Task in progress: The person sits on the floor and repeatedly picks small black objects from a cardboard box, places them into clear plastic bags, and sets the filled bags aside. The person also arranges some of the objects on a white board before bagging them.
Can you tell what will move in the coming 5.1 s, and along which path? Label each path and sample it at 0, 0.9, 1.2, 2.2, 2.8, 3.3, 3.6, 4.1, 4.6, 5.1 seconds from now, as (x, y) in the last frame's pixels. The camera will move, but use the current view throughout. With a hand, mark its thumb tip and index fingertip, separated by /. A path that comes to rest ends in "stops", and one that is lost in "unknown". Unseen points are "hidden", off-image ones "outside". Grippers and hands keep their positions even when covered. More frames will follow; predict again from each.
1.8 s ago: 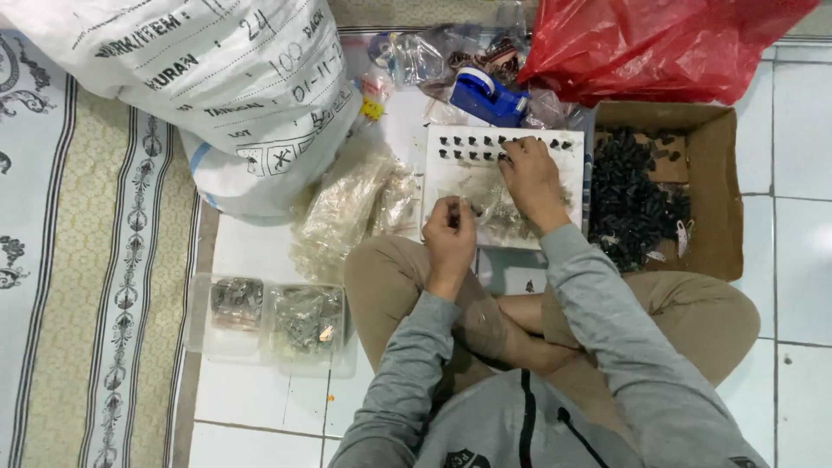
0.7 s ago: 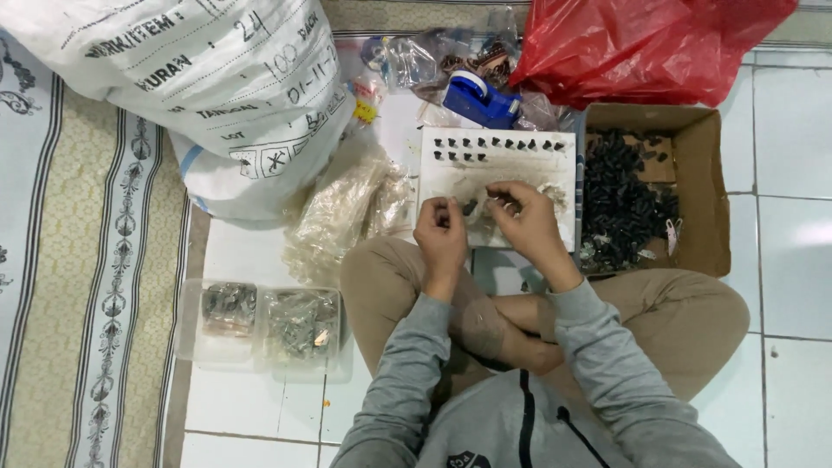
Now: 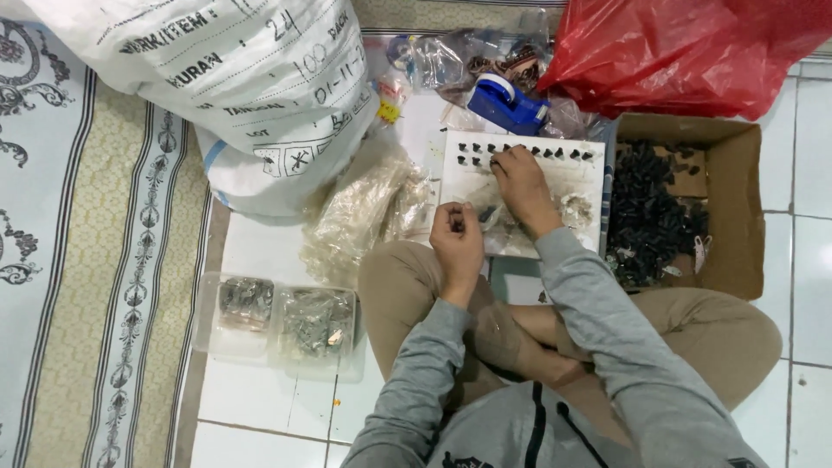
small clear plastic bag: (499, 218) (503, 227) (498, 229) (485, 214) (496, 225) (488, 227) (489, 231) (495, 234) (505, 234) (512, 232)
pair of small black plastic pieces: (497, 161) (492, 212) (481, 214) hidden hidden hidden hidden hidden hidden hidden
pair of small black plastic pieces: (468, 160) (468, 160) (468, 160) (465, 160) (483, 189) (478, 208) (480, 212) (490, 214) hidden hidden
left hand: (464, 206)/(466, 211) (470, 206)/(471, 211) (465, 214)/(462, 210) (455, 208)/(452, 207) (461, 206)/(461, 206) (459, 209)/(461, 209) (461, 211)/(463, 213) (475, 215)/(477, 219) (488, 223)/(483, 217) (487, 222)/(486, 219)
right hand: (493, 164)/(492, 161) (502, 207)/(504, 189) (487, 208)/(488, 195) (464, 161)/(462, 157) (487, 192)/(489, 184) (488, 213)/(483, 210) (491, 218)/(489, 218) (494, 213)/(493, 212) (506, 212)/(506, 205) (512, 206)/(515, 202)

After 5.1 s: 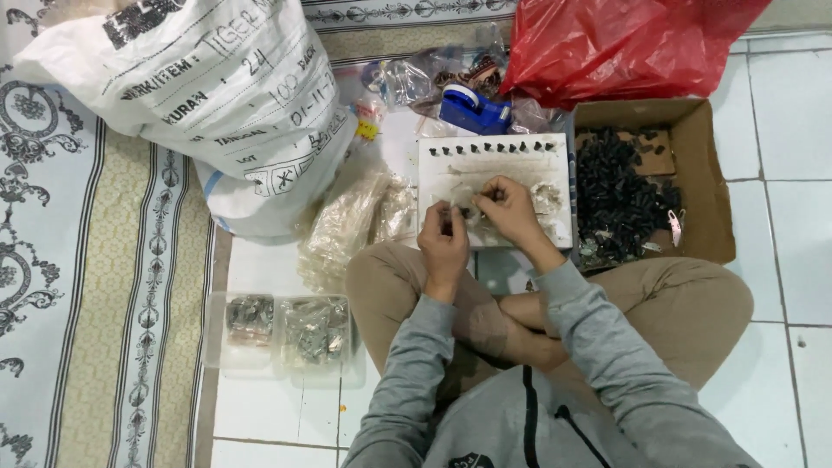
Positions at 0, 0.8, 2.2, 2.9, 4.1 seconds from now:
small clear plastic bag: (478, 218) (497, 207) (488, 206) (476, 219) (485, 210)
pair of small black plastic pieces: (517, 147) (517, 147) (516, 147) (468, 205) hidden
right hand: (479, 196)/(481, 192) (541, 146)/(535, 138) (507, 149)/(511, 131) (467, 208)/(463, 196) (488, 160)/(487, 148)

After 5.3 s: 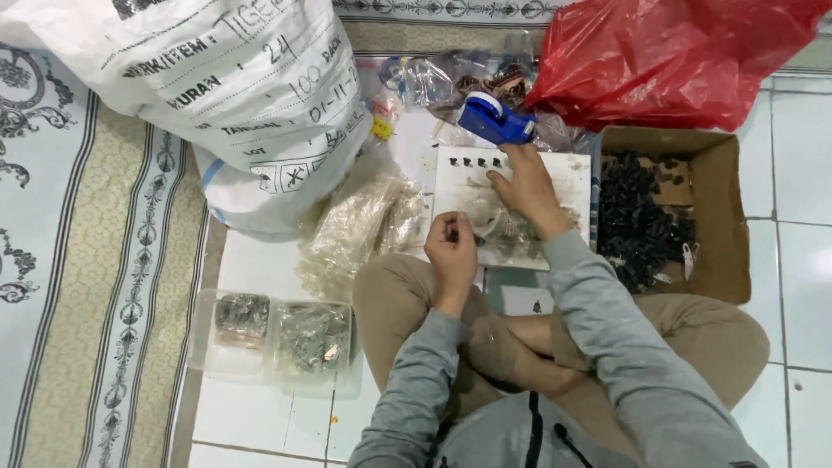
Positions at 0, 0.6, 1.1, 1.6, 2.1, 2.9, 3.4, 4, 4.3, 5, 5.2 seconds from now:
small clear plastic bag: (502, 231) (503, 237) (502, 240) (490, 226) (497, 224) (500, 241) (505, 243) (513, 251) (525, 262) (562, 261) (555, 246)
pair of small black plastic pieces: (490, 162) (494, 193) (488, 227) hidden hidden hidden hidden hidden hidden hidden hidden
pair of small black plastic pieces: (460, 161) (460, 161) (460, 161) (457, 159) (477, 166) (487, 221) hidden hidden hidden hidden hidden
left hand: (459, 218)/(464, 220) (461, 216)/(467, 219) (466, 216)/(474, 219) (449, 214)/(455, 218) (453, 212)/(458, 215) (476, 224)/(481, 227) (494, 240)/(498, 242) (501, 253)/(499, 253) (511, 253)/(506, 241) (545, 245)/(541, 240) (551, 204)/(549, 195)
right hand: (492, 175)/(501, 148) (493, 197)/(491, 184) (499, 221)/(494, 210) (457, 169)/(452, 147) (477, 171)/(477, 158) (491, 230)/(489, 227) (497, 240)/(499, 225) (506, 243)/(512, 226) (530, 247)/(534, 249) (593, 248)/(589, 234) (590, 218)/(579, 210)

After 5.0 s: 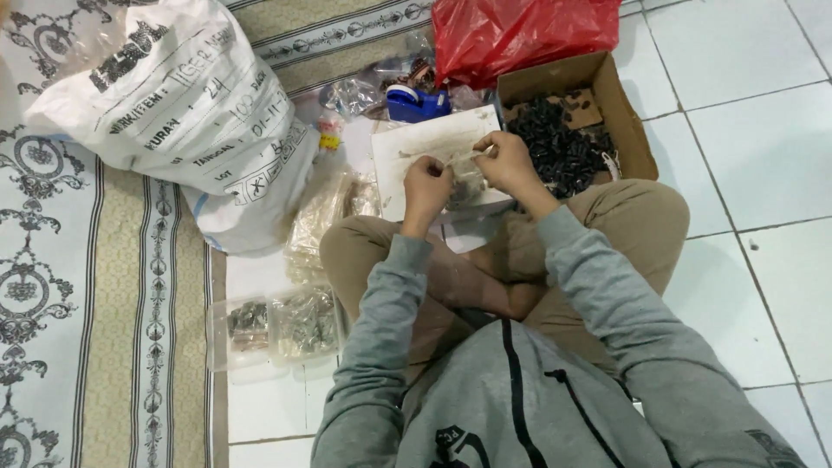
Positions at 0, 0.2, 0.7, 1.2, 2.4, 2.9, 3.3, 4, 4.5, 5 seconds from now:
small clear plastic bag: (464, 179) (452, 168) (428, 132) (438, 155) (429, 151) (428, 153) (430, 158) (425, 151) (425, 146) (422, 143)
left hand: (446, 171)/(444, 169) (434, 134)/(432, 128) (444, 166)/(447, 155) (427, 138)/(411, 130) (463, 216)/(446, 180) (442, 206)/(448, 192) (432, 190)/(431, 187) (426, 172)/(425, 179) (416, 169)/(403, 157) (442, 159)/(404, 154)
right hand: (480, 159)/(476, 151) (470, 136)/(461, 134) (460, 170)/(446, 160) (464, 194)/(456, 182) (466, 192)/(455, 171) (465, 196)/(452, 188) (458, 186)/(452, 168) (447, 161)/(449, 159) (440, 165)/(448, 160) (457, 141)/(461, 140)

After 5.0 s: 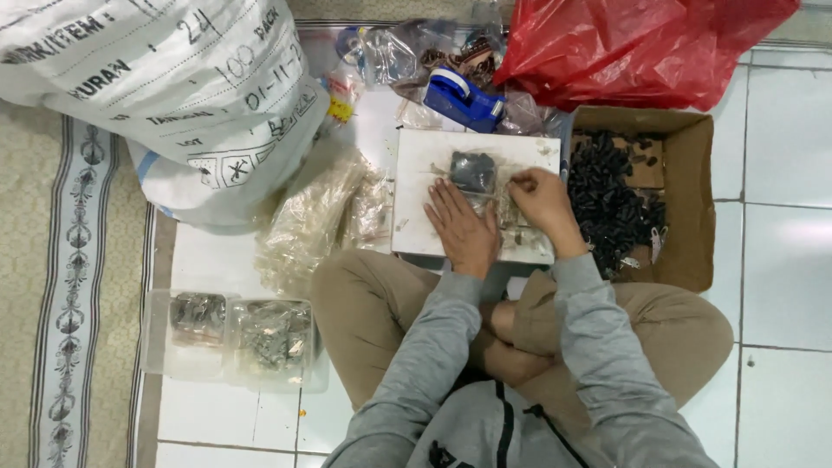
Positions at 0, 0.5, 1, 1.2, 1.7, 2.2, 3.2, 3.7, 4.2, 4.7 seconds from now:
left hand: (491, 202)/(448, 182) (494, 200)/(449, 179) (490, 200)/(450, 178) (490, 200)/(451, 177) (490, 200)/(451, 175) (490, 199)/(451, 174) (476, 199)/(448, 177) (471, 202)/(450, 177) (490, 204)/(450, 178) (488, 230)/(482, 199)
right hand: (514, 182)/(516, 177) (493, 95)/(494, 90) (492, 96)/(490, 96) (492, 93)/(490, 95) (507, 102)/(512, 88) (511, 105)/(511, 92) (484, 190)/(491, 171) (479, 189)/(486, 177) (470, 188)/(505, 180) (524, 199)/(533, 187)

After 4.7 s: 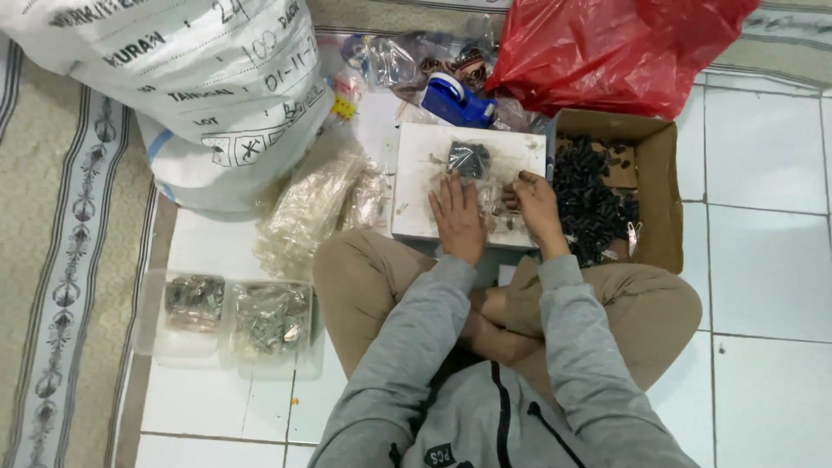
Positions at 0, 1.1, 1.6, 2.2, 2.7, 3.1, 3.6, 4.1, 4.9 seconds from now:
small clear plastic bag: (468, 162) (507, 214) (499, 208) (495, 213) (485, 220) (479, 210) (479, 209) (276, 303) (255, 329)
left hand: (476, 214)/(471, 183) (520, 194)/(486, 195) (503, 197)/(492, 194) (477, 208)/(452, 173) (488, 235)/(480, 195) (453, 202)/(445, 197) (447, 206)/(445, 200) (252, 332)/(222, 323) (283, 346)/(240, 336)
right hand: (508, 183)/(517, 175) (510, 202)/(515, 189) (500, 209)/(506, 192) (534, 205)/(537, 184) (476, 236)/(489, 197) (502, 212)/(512, 207) (503, 196)/(505, 192) (295, 282)/(282, 268) (280, 346)/(253, 319)

